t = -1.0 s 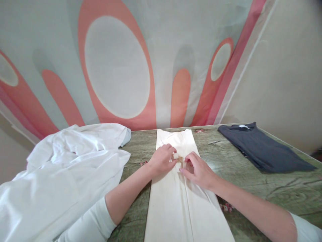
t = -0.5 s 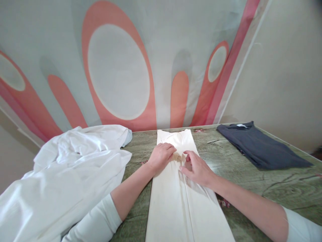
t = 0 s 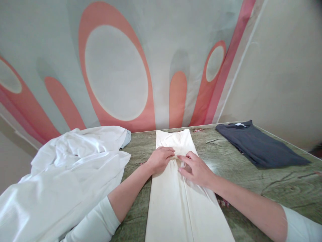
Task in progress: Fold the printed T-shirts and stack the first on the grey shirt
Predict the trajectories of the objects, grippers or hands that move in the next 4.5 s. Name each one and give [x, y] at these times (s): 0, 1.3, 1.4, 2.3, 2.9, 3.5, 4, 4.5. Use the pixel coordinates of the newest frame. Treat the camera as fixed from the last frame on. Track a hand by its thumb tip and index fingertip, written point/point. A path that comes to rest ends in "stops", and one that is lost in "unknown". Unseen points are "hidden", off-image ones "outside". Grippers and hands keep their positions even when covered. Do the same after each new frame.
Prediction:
cream printed T-shirt: [179, 185] [177, 171] [178, 170] [177, 171] [177, 171] [178, 171] [178, 175] [179, 175]
left hand: [169, 157]/[176, 157] [176, 143]/[176, 140] [177, 145]/[176, 139] [168, 141]/[166, 136] [162, 137]/[162, 138] [179, 146]/[180, 140] [172, 145]/[166, 137] [169, 145]/[166, 137]
right hand: [181, 170]/[178, 158] [189, 129]/[186, 128] [187, 129]/[185, 129] [191, 126]/[189, 126] [187, 130]/[187, 132] [184, 134]/[183, 129] [180, 139]/[182, 132] [173, 149]/[173, 140]

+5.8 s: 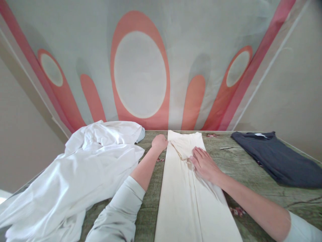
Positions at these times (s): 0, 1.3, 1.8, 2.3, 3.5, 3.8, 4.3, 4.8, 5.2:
cream printed T-shirt: [190, 184] [197, 194] [199, 193] [201, 192] [188, 151] [188, 152] [187, 151] [188, 150] [188, 148]
left hand: [168, 142]/[166, 143] outside/[192, 211] unknown
right hand: [192, 158]/[191, 151] outside/[229, 236] unknown

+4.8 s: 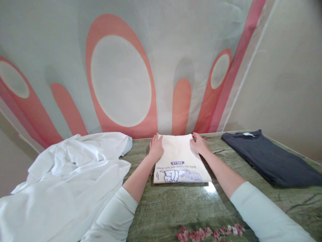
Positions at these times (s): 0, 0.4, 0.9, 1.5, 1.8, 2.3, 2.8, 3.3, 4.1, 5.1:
cream printed T-shirt: [180, 158] [180, 157] [179, 157] [179, 165] [178, 165] [178, 163] [178, 163] [180, 165] [179, 161] [179, 166]
left hand: [162, 146]/[164, 136] [187, 158]/[182, 148] [188, 159]/[183, 147] [177, 171]/[180, 154] [173, 161]/[171, 149] [195, 199]/[197, 174] [190, 205]/[194, 182] [193, 223]/[200, 205] [194, 231]/[199, 208] [177, 200]/[173, 173]
right hand: [192, 139]/[193, 133] [193, 140]/[192, 135] [192, 138]/[192, 134] [197, 145]/[197, 144] [197, 146]/[198, 147] [198, 142]/[199, 143] [202, 142]/[199, 142] [212, 184]/[197, 174] [180, 181]/[172, 166] [173, 144]/[171, 139]

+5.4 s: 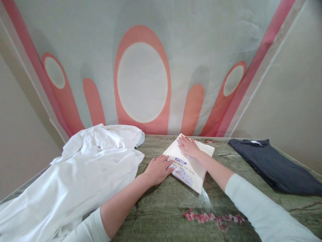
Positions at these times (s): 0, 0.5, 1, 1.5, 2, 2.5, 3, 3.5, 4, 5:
cream printed T-shirt: [188, 161] [189, 160] [196, 160] [196, 161] [196, 161] [196, 161] [200, 161] [197, 159] stops
left hand: [175, 169]/[175, 162] [170, 165]/[173, 164] [178, 174]/[183, 173] [180, 192]/[189, 172] [180, 187]/[189, 174] [173, 180]/[182, 181] [194, 178]/[195, 175] [212, 173]/[212, 164] [212, 171]/[212, 164] [213, 174]/[215, 166]
right hand: [180, 144]/[179, 138] [194, 149]/[192, 144] [193, 165]/[190, 156] [197, 168]/[192, 157] [196, 168]/[191, 157] [194, 175]/[187, 162] [224, 167]/[217, 163] [226, 173]/[217, 166] [228, 178]/[217, 169] [230, 177]/[222, 171]

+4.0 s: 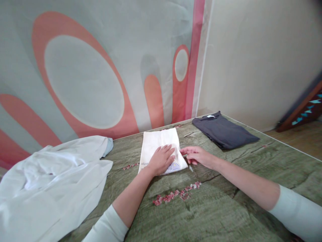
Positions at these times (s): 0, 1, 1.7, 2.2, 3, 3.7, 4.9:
cream printed T-shirt: [162, 151] [161, 152] [163, 152] [163, 154] [173, 113] [169, 173] [168, 155]
left hand: [174, 157]/[176, 150] [176, 159]/[178, 152] [158, 147]/[156, 141] [152, 135]/[148, 134] [145, 109]/[145, 106] [132, 173]/[140, 171] [141, 164]/[145, 156]
right hand: [187, 159]/[179, 153] [189, 157]/[183, 153] [185, 146]/[179, 141] [166, 134]/[168, 132] [191, 111]/[191, 106] [181, 222]/[169, 217] [191, 157]/[191, 155]

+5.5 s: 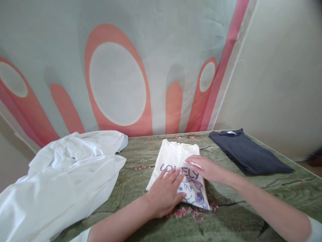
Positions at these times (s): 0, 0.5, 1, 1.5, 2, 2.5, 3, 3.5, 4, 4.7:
left hand: [185, 195]/[186, 175] [190, 199]/[190, 179] [191, 200]/[190, 180] [190, 198]/[193, 183] [156, 163]/[156, 159] [160, 165]/[158, 159] [160, 163]/[158, 154] [161, 159]/[157, 153] stops
right hand: [190, 167]/[185, 164] [182, 158]/[176, 149] [204, 139]/[201, 139] [195, 144]/[195, 145] [201, 163]/[202, 166] [198, 170]/[202, 173] [199, 169]/[202, 173] [201, 163]/[199, 162] [199, 166]/[201, 169] [198, 165]/[203, 170]

